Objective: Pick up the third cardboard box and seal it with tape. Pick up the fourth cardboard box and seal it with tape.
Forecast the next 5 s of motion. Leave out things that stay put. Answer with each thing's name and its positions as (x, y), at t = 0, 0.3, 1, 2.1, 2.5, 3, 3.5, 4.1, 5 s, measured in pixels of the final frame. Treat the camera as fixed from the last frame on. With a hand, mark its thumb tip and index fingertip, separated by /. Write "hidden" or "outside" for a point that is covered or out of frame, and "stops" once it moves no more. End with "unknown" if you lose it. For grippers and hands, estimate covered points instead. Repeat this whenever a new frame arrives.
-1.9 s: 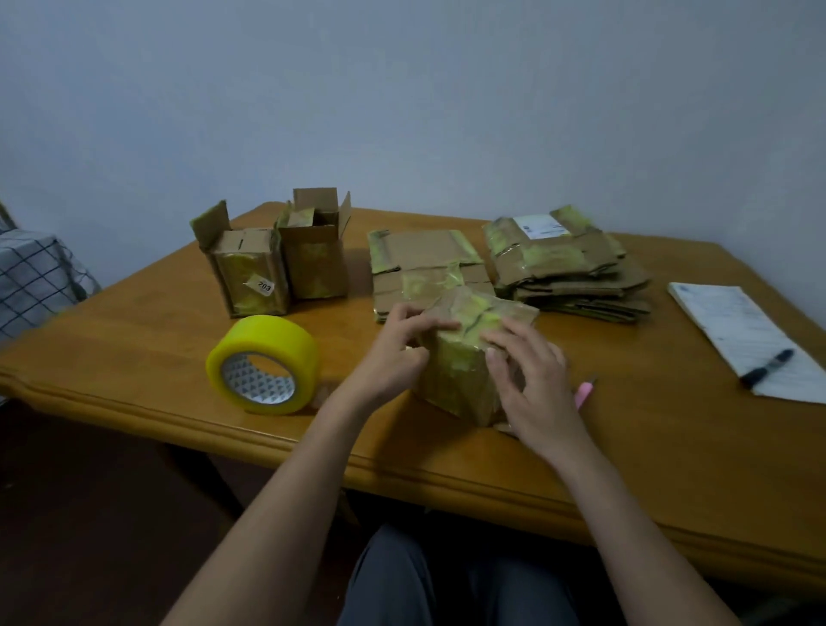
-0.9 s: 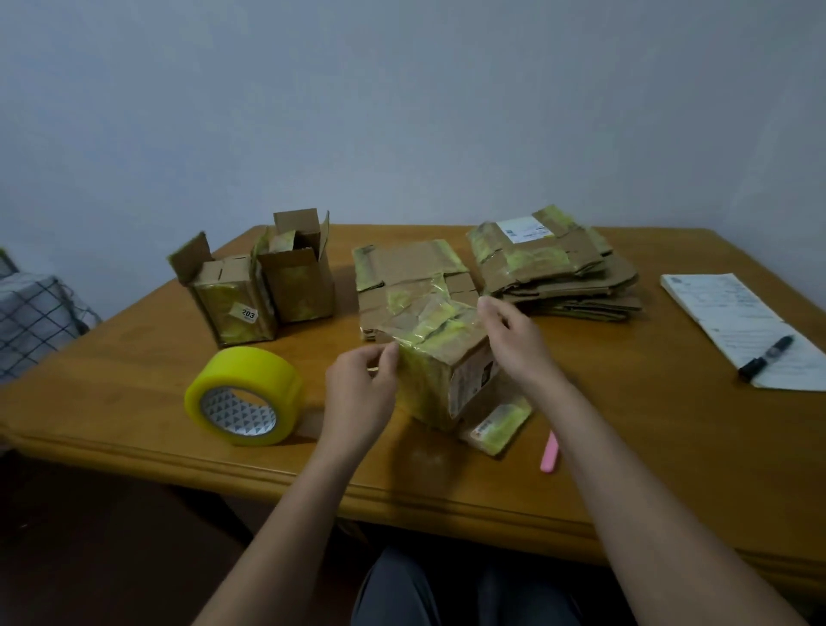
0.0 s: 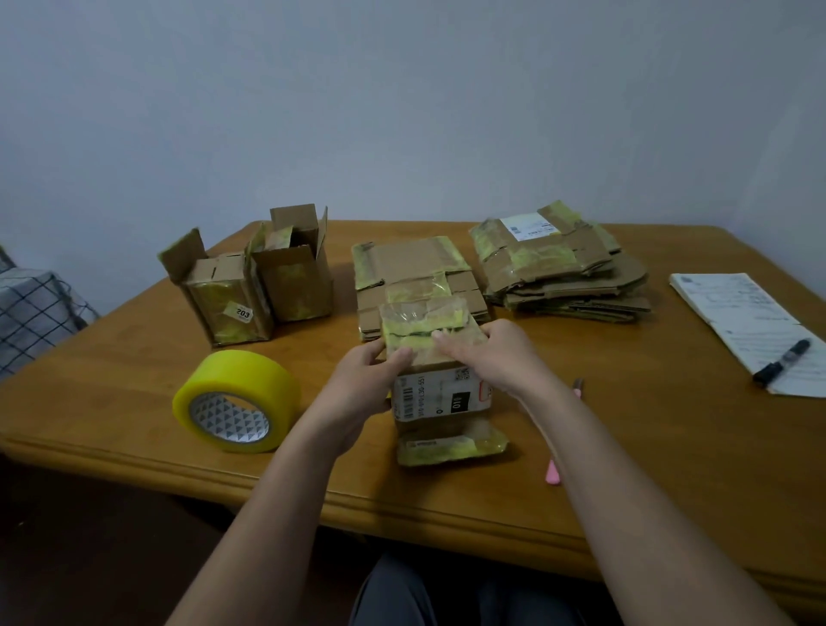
small cardboard box with white label: (438, 372) (442, 362) (441, 372) (449, 357) (443, 340) (173, 276) (90, 380) (127, 352) (140, 353)
left hand: (409, 341)/(416, 337) (412, 356)/(400, 324) (391, 349)/(398, 361) (410, 356)/(354, 366) (399, 335)/(380, 283) (96, 291)/(52, 232) (23, 403)/outside (116, 386)/(55, 344) (395, 307)/(355, 305)
right hand: (430, 332)/(453, 341) (472, 331)/(460, 351) (481, 331)/(497, 382) (482, 377)/(513, 323) (476, 333)/(497, 278) (205, 260)/(204, 189) (129, 356)/(100, 303) (195, 315)/(179, 260) (454, 313)/(486, 298)

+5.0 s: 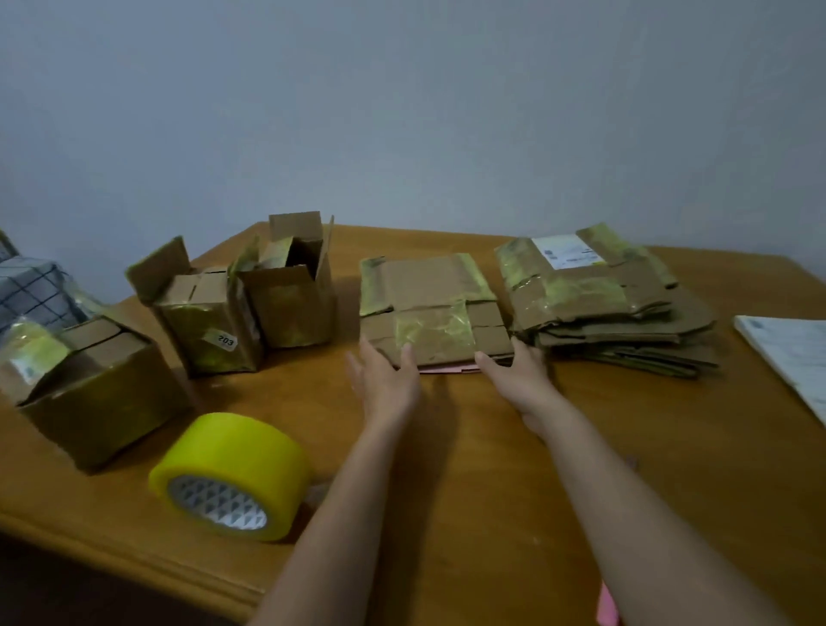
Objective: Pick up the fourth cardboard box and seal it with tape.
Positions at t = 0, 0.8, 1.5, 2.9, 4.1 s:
larger oblong cardboard box: (430, 310) (486, 319) (522, 416) (503, 448) (482, 495)
left hand: (405, 343)/(359, 335) (397, 347)/(364, 328) (433, 374)/(413, 332) (395, 387)/(411, 347) (377, 450)/(393, 411)
right hand: (476, 352)/(513, 333) (610, 298)/(607, 299) (705, 358)/(710, 345) (653, 380)/(600, 355) (587, 435)/(559, 408)

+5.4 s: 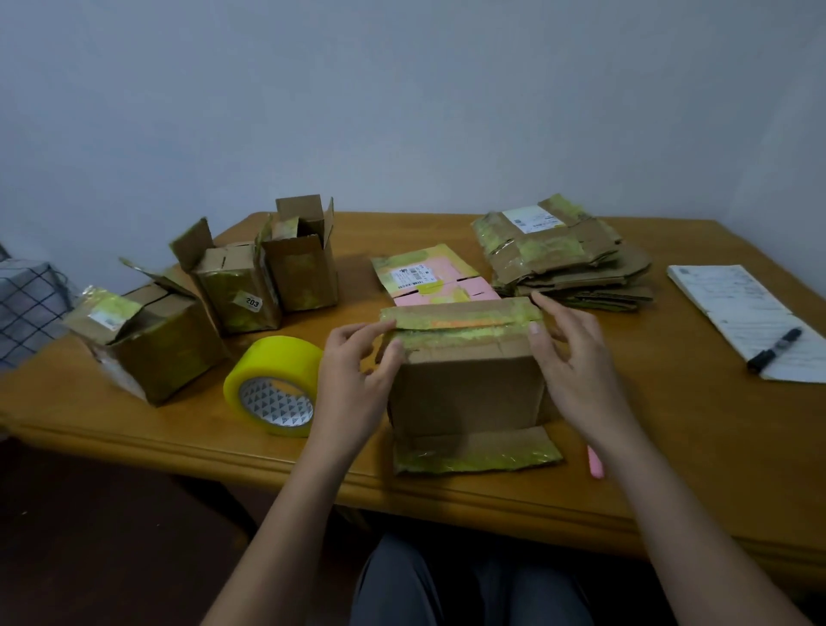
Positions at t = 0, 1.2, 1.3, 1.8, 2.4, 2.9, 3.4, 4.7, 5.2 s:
larger oblong cardboard box: (466, 378) (488, 354) stops
yellow tape roll: (277, 385) (277, 386) (275, 387) (260, 389) (254, 383) (248, 382) (246, 384) (479, 242) (484, 264)
left hand: (398, 337)/(395, 314) (246, 402)/(239, 359) (244, 405)/(237, 361) (226, 412)/(218, 375) (224, 411)/(224, 378) (221, 410)/(218, 380) (217, 413)/(214, 380) (449, 258)/(430, 209) (455, 289)/(437, 227)
right hand: (533, 323)/(531, 291) (363, 405)/(359, 381) (362, 400)/(349, 379) (332, 400)/(315, 394) (326, 390)/(320, 398) (342, 394)/(329, 369) (347, 391)/(342, 401) (555, 262)/(568, 250) (563, 289)/(559, 293)

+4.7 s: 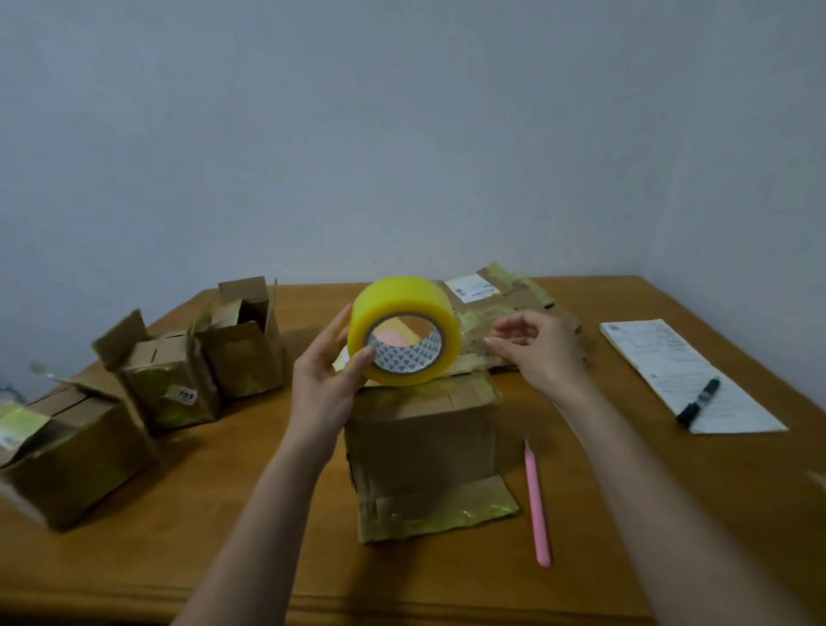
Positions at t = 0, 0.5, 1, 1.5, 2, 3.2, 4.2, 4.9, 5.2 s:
larger oblong cardboard box: (423, 436) (423, 436) (423, 436) (423, 436) (424, 441) (420, 444) (415, 432) (413, 426) (406, 414)
yellow tape roll: (404, 330) (414, 349) (411, 348) (411, 349) (411, 348) (326, 358) (278, 437) (282, 484) (271, 526)
left hand: (376, 348)/(355, 302) (387, 375)/(366, 316) (382, 378)/(363, 318) (383, 380)/(363, 320) (382, 379)/(361, 319) (292, 378)/(278, 340) (251, 471)/(231, 431) (279, 426)/(288, 435) (306, 437)/(288, 461)
right hand: (483, 340)/(493, 328) (497, 363)/(494, 366) (492, 367)/(486, 392) (492, 379)/(500, 369) (432, 436)/(464, 357) (402, 450)/(419, 364) (338, 453)/(363, 378) (345, 446)/(359, 384) (367, 435)/(371, 384)

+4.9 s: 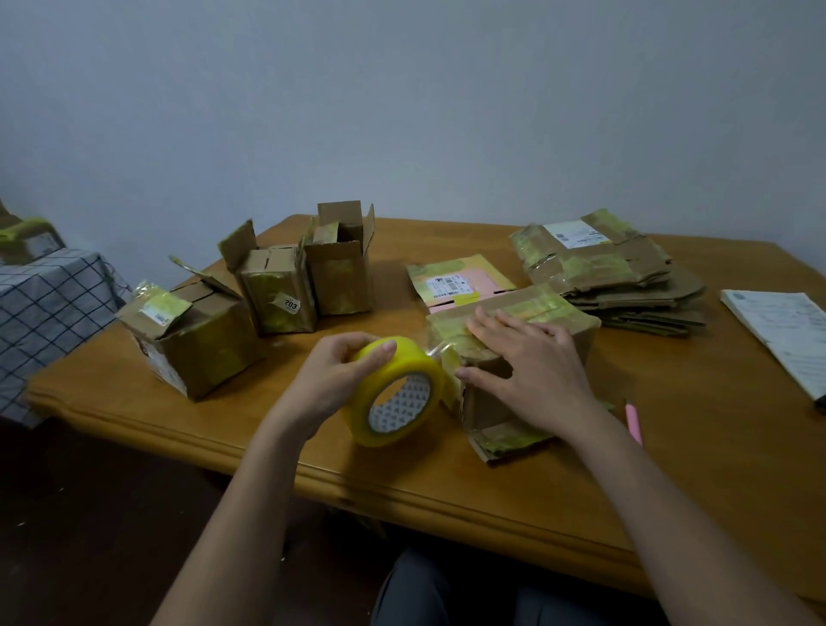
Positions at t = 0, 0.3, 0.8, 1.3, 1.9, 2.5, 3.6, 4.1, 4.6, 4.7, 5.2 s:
larger oblong cardboard box: (512, 361) (505, 349) (510, 347) (508, 346) (500, 344) stops
yellow tape roll: (392, 391) (379, 426) (384, 427) (382, 421) (387, 423) (388, 427) (382, 422) (380, 421) (373, 425) (371, 426) (378, 434)
pink utility knife: (635, 432) (635, 432) (635, 432) (635, 432) (635, 432) (635, 432) (517, 365) (498, 367) (495, 345) (508, 338) (620, 444)
left hand: (394, 337)/(398, 349) (416, 353)/(394, 372) (419, 350)/(417, 365) (423, 358)/(418, 365) (425, 353)/(417, 359) (427, 355)/(424, 365) (411, 347)/(410, 356) (408, 346)/(408, 353) (396, 347)/(395, 353) (388, 347)/(391, 353) (403, 353)/(409, 363)
right hand: (456, 366)/(464, 312) (476, 359)/(476, 313) (463, 348)/(478, 315) (448, 338)/(483, 332) (477, 338)/(489, 302) (629, 430)/(601, 408) (458, 368)/(457, 364) (450, 373)/(451, 378) (444, 352)/(446, 361) (453, 339)/(452, 344) (622, 411)/(603, 386)

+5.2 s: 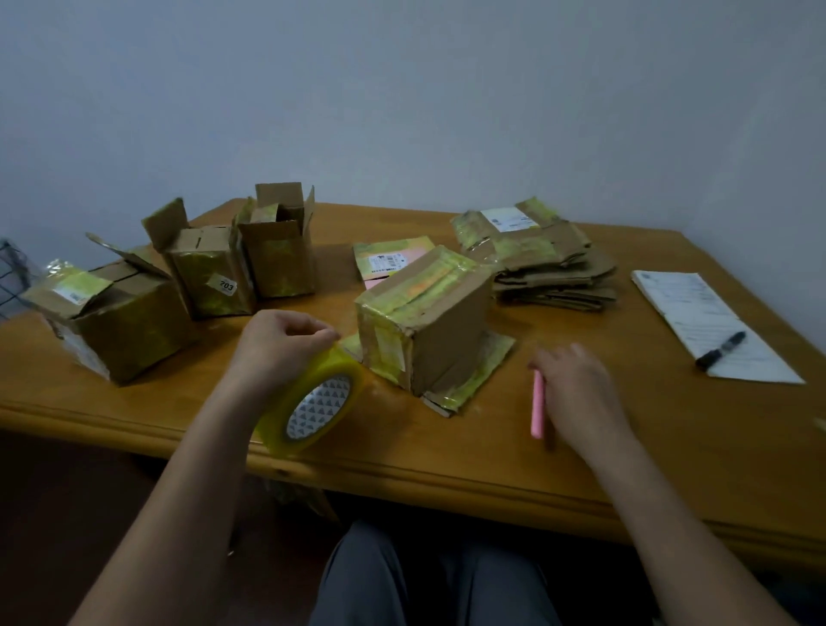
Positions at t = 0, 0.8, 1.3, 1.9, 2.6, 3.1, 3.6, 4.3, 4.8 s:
larger oblong cardboard box: (426, 321) (426, 321) (426, 321) (426, 321) (426, 321) (439, 330) (441, 331) (441, 328) (442, 324)
yellow tape roll: (311, 401) (316, 400) (289, 389) (220, 364) (228, 360) (245, 359) stops
pink utility knife: (537, 403) (514, 408) stops
left hand: (337, 325)/(341, 334) (350, 323)/(356, 305) (251, 434)/(261, 356) (226, 356)/(232, 311) (293, 322)/(302, 276) (403, 334)/(419, 327) (428, 358)/(413, 331) (398, 282)/(374, 285) (392, 303)/(377, 285)
right hand: (539, 374)/(524, 353) (358, 352)/(368, 380) (344, 349)/(348, 374) (313, 374)/(323, 400) (389, 354)/(393, 343) (436, 337)/(444, 328) (438, 357)/(446, 327) (475, 266)/(494, 272) (498, 294)/(501, 298)

